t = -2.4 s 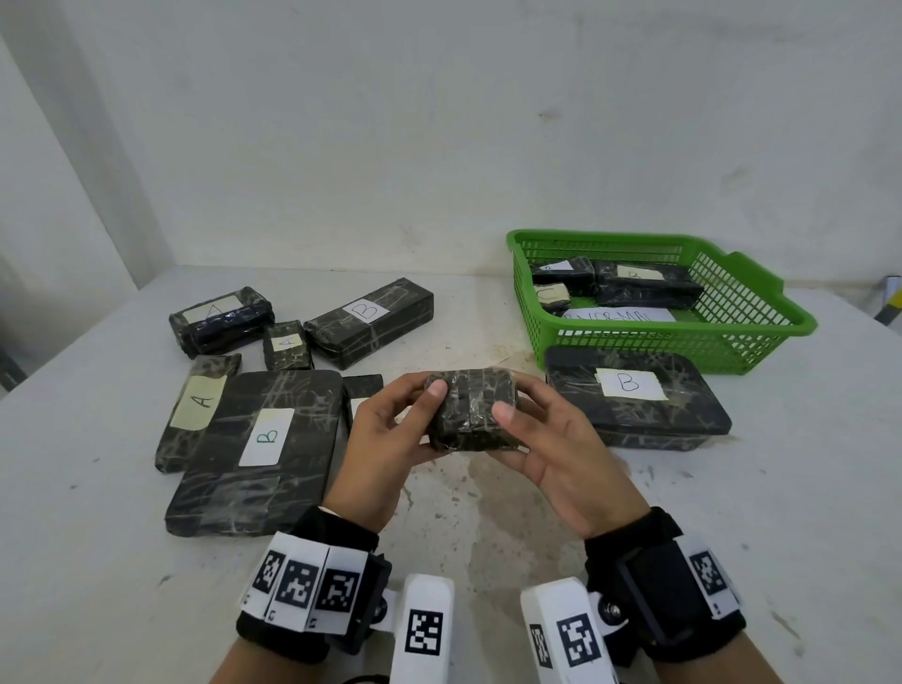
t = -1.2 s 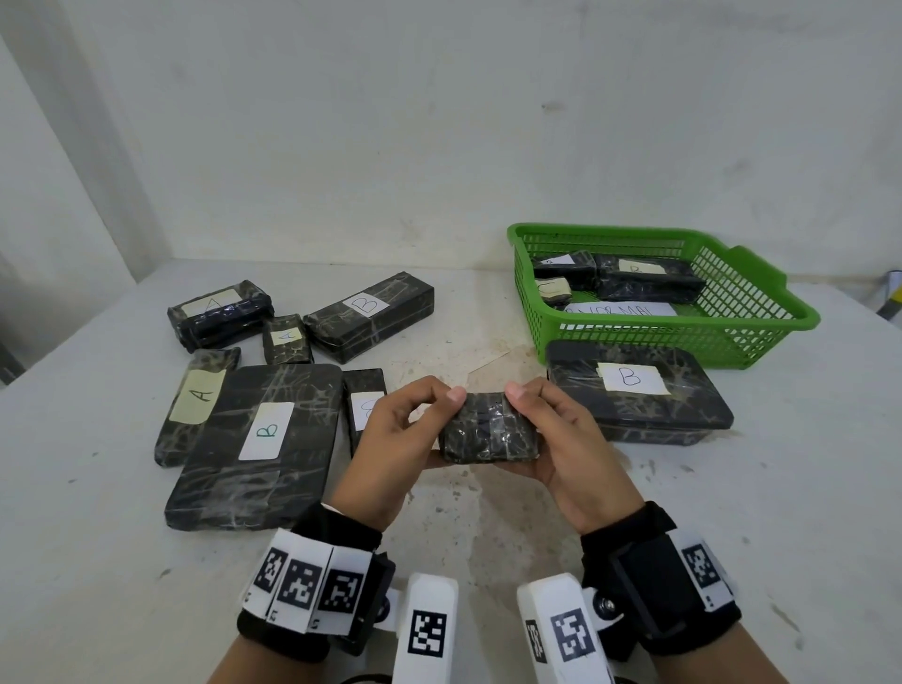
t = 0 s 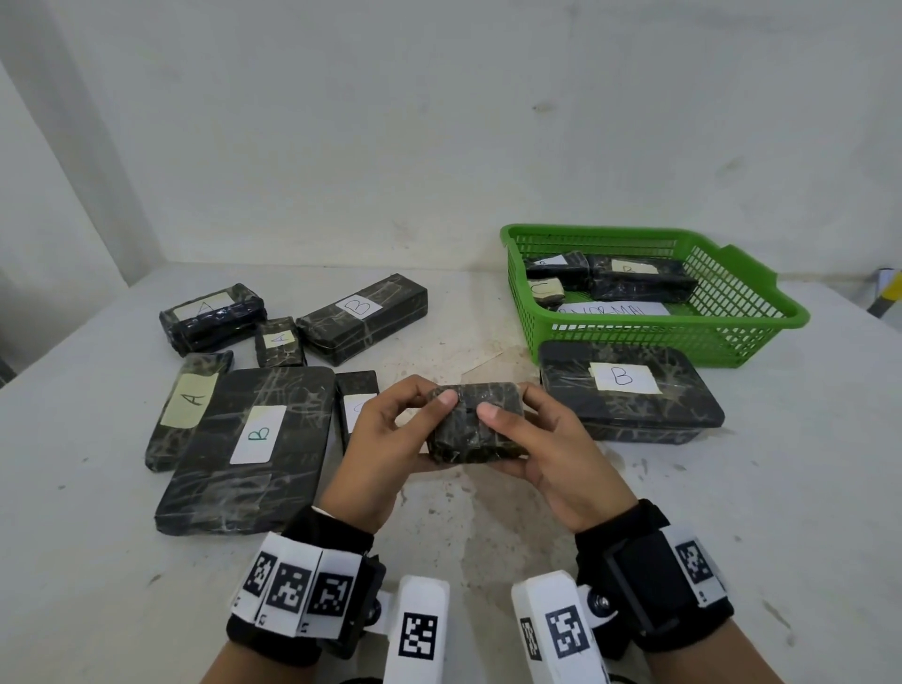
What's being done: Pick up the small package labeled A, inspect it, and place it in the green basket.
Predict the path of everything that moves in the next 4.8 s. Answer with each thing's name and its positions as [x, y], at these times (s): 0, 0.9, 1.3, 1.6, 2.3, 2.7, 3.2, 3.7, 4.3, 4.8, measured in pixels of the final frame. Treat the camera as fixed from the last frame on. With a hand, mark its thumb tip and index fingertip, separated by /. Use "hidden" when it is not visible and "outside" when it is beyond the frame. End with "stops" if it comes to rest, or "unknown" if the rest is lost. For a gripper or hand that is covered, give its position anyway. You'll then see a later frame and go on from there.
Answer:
small dark package labeled A: [475, 422] [468, 406] [476, 386] [470, 392] [472, 401] [474, 410] [477, 419] [477, 422] [474, 406] [472, 396]
left hand: [449, 391]/[448, 412] [457, 411]/[455, 374] [451, 393]/[453, 356] [445, 389]/[449, 357] [441, 385]/[454, 362] [446, 388]/[458, 375] [461, 407]/[461, 390] [461, 410]/[461, 394] [457, 416]/[441, 358] [441, 395]/[438, 368]
right hand: [484, 411]/[477, 398] [507, 382]/[476, 381] [511, 377]/[495, 343] [506, 386]/[489, 349] [504, 391]/[488, 371] [509, 387]/[493, 387] [501, 394]/[499, 395] [489, 409]/[490, 396] [488, 420]/[491, 378] [509, 386]/[496, 354]

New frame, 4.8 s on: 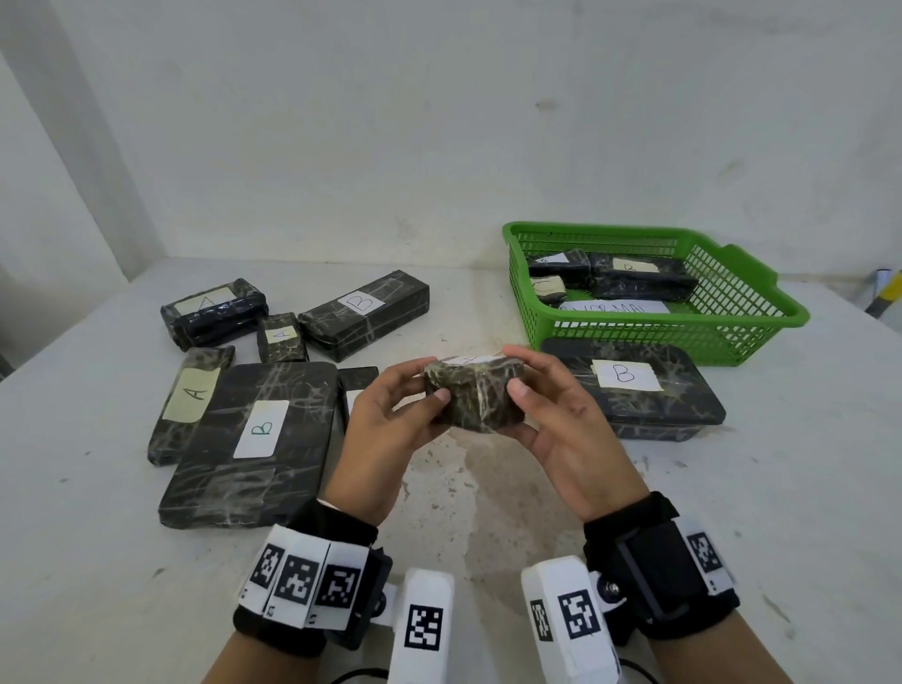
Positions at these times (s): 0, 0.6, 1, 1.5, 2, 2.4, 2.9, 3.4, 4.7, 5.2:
small dark package labeled A: [476, 392] [494, 407] [501, 412] [510, 416] [514, 421] [508, 413] [495, 407] [493, 399] [475, 391] [492, 416]
left hand: [445, 391]/[442, 364] [484, 417]/[490, 387] [488, 419]/[495, 390] [491, 425]/[489, 390] [492, 427]/[484, 393] [486, 419]/[480, 390] [470, 401]/[485, 396] [471, 397]/[473, 382] [475, 408]/[474, 363] [497, 432]/[490, 375]
right hand: [514, 382]/[501, 350] [512, 383]/[488, 372] [520, 376]/[492, 380] [520, 377]/[505, 393] [509, 390]/[510, 405] [504, 394]/[498, 395] [490, 398]/[484, 380] [496, 402]/[513, 333] [505, 390]/[486, 363] [509, 378]/[479, 387]

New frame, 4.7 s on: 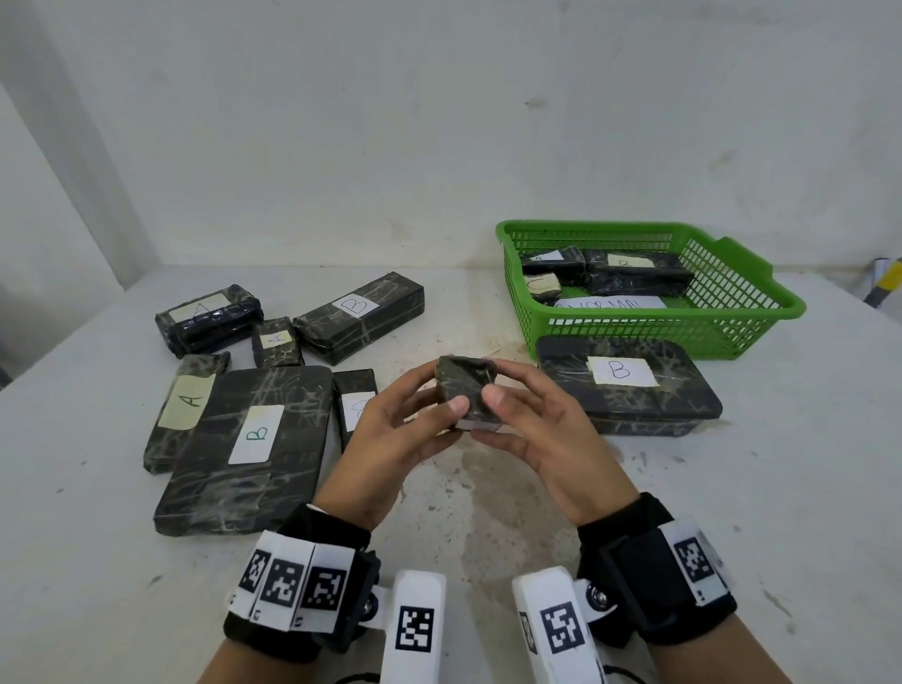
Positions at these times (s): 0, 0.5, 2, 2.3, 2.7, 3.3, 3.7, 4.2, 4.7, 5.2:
small dark package labeled A: [468, 391] [486, 415] [473, 406] [464, 401] [466, 394] [461, 385] [466, 395] [609, 277] [608, 235] [583, 278]
left hand: [467, 408]/[466, 363] [490, 431]/[483, 374] [453, 392]/[468, 387] [447, 389]/[459, 382] [450, 384]/[458, 379] [405, 360]/[451, 371] [427, 361]/[467, 381] [496, 271]/[506, 306] [514, 273]/[496, 278] [523, 287]/[518, 269]
right hand: [497, 389]/[479, 363] [502, 376]/[472, 386] [484, 406]/[477, 380] [483, 412]/[474, 372] [477, 415]/[475, 365] [493, 411]/[488, 367] [492, 408]/[494, 375] [649, 278]/[615, 290] [618, 237]/[620, 245] [597, 282]/[608, 288]

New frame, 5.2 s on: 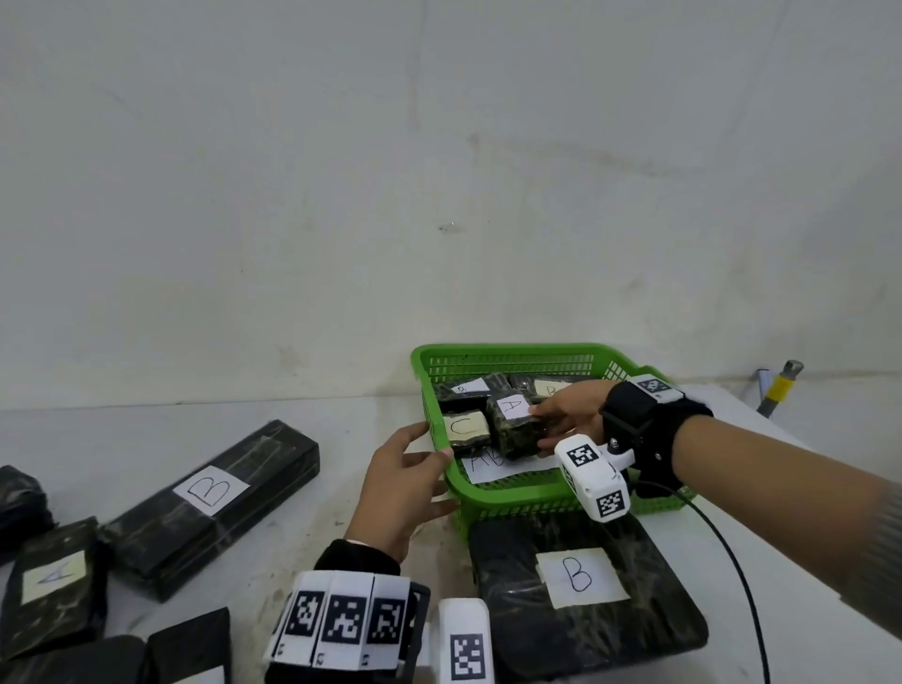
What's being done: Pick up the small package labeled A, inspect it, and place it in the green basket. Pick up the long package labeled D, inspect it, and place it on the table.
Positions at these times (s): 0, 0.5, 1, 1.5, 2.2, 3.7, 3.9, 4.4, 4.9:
slim flat black package with white label: [192, 660] [192, 660] [192, 660] [206, 667] [225, 678] [362, 608] [377, 608] [369, 619] [363, 638]
left hand: [448, 449]/[440, 422] [449, 449]/[445, 428] [447, 449]/[440, 433] [323, 484]/[326, 491] outside [258, 666]/[304, 637] [255, 667]/[319, 636] [292, 680]/[317, 663] [299, 683]/[306, 673]
right hand: [528, 418]/[541, 428] [531, 427]/[535, 431] [542, 416]/[541, 421] [458, 470]/[460, 477] outside [454, 633]/[384, 619] [462, 628]/[400, 639] [443, 640]/[392, 631] outside/[381, 661]

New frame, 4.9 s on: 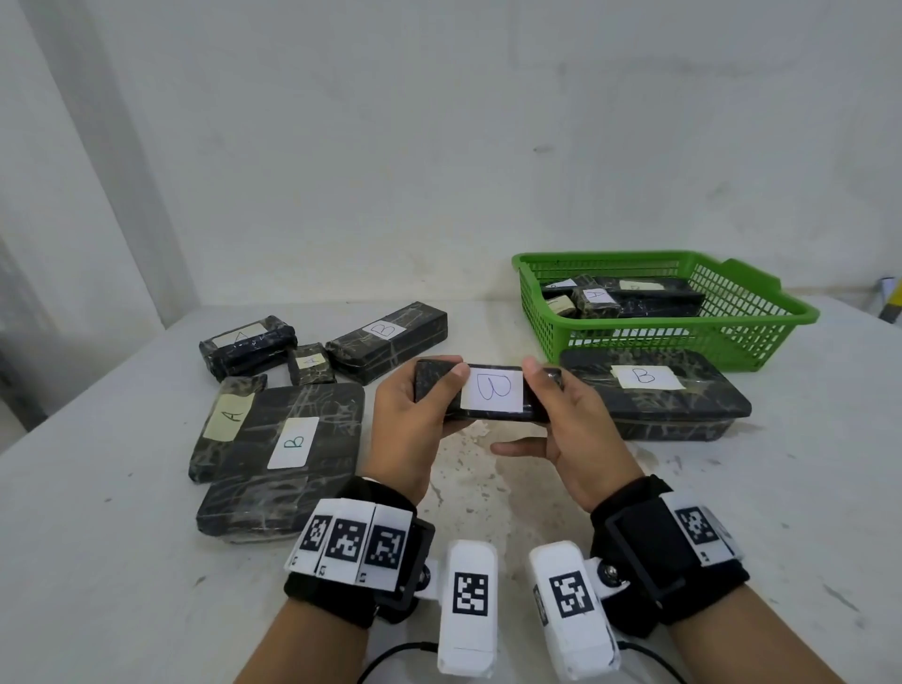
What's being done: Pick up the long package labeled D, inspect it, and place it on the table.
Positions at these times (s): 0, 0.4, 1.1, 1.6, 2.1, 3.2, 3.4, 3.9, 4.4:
slim flat black package with white label: [489, 391] [493, 392] [491, 375] [490, 366] [489, 371] [498, 389] [496, 393] [496, 387] [488, 373]
left hand: [460, 365]/[463, 363] [471, 380]/[470, 365] [454, 365]/[467, 347] [456, 370]/[461, 342] [468, 379]/[463, 354] [479, 367]/[481, 365] [474, 374]/[481, 370] [479, 383]/[478, 359] [447, 350]/[459, 352]
right hand: [523, 360]/[504, 373] [520, 365]/[505, 371] [530, 371]/[513, 353] [545, 354]/[520, 337] [529, 362]/[513, 349] [510, 383]/[503, 370] [508, 378]/[502, 371] [534, 349]/[511, 368] [562, 345]/[520, 365]

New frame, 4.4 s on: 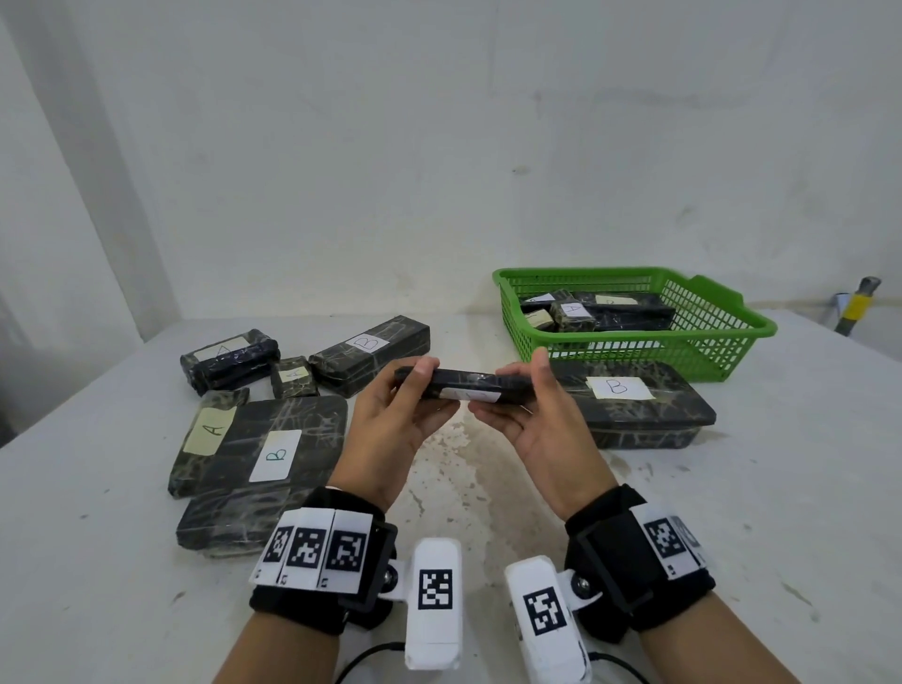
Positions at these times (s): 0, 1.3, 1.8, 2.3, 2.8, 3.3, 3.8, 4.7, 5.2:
slim flat black package with white label: [468, 385] [467, 391] [477, 391] [483, 393] [486, 390] [469, 378] [465, 375] [470, 390] [466, 401]
left hand: [428, 364]/[440, 366] [436, 369]/[442, 375] [450, 376]/[443, 370] [455, 383]/[441, 367] [456, 386]/[444, 362] [422, 379]/[440, 363] [415, 368]/[440, 358] [419, 364]/[447, 368] [441, 379]/[446, 382]
right hand: [536, 358]/[497, 377] [513, 367]/[501, 387] [502, 371]/[504, 392] [495, 378]/[512, 394] [493, 385]/[517, 387] [502, 373]/[508, 345] [523, 367]/[502, 356] [531, 353]/[484, 371] [502, 368]/[475, 385]

